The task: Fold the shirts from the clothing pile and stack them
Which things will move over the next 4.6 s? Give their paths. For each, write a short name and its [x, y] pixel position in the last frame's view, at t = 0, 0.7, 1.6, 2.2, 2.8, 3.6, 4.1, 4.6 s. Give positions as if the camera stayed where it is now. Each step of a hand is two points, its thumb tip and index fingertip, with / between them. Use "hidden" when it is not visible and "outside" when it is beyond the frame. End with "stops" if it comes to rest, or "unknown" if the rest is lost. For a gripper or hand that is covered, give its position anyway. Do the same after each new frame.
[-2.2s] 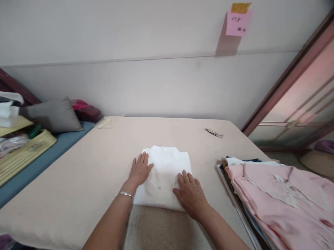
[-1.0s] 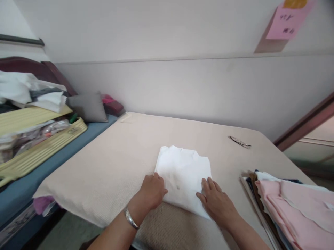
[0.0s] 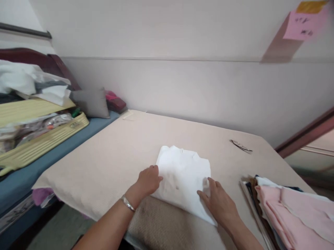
plain white shirt: [183, 180] [183, 183] [185, 188] [222, 195] outside outside outside outside
left hand: [160, 179]/[157, 176] [165, 174]/[165, 172] [165, 172]/[164, 174] [203, 181]/[192, 170] outside outside/[320, 244] outside outside
right hand: [203, 193]/[206, 185] [203, 186]/[205, 192] [210, 184]/[209, 191] [291, 197]/[281, 199] outside outside outside outside

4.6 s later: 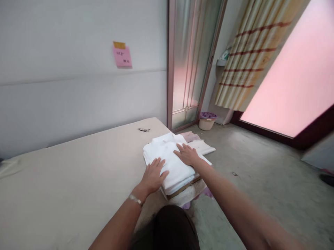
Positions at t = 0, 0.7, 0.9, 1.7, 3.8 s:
left hand: [166, 173]/[163, 163] [98, 212]/[108, 209] [100, 212]/[111, 207] [100, 214]/[109, 201] [107, 212]/[112, 198]
right hand: [175, 151]/[178, 147] [102, 205]/[102, 204] [106, 206]/[106, 204] [105, 208]/[106, 208] [108, 203]/[108, 207]

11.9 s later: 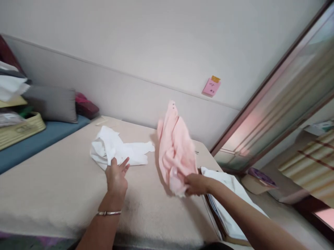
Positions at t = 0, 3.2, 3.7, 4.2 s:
plain white shirt: [116, 149] [42, 193] stops
pink blouse with lace collar: [176, 151] [100, 163] [93, 160] [87, 158]
right hand: [188, 190]/[188, 188] [90, 178]/[98, 178] unknown

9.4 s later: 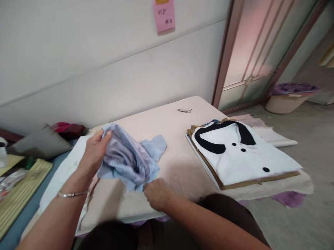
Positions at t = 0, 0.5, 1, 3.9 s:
light blue shirt: [128, 158] [110, 156] [100, 154] [90, 161]
white shirt with black collar: [243, 153] [243, 153] [243, 153] [47, 129]
right hand: [150, 199]/[148, 194] [151, 196]/[149, 192] [152, 200]/[149, 198] [156, 193]/[152, 191]

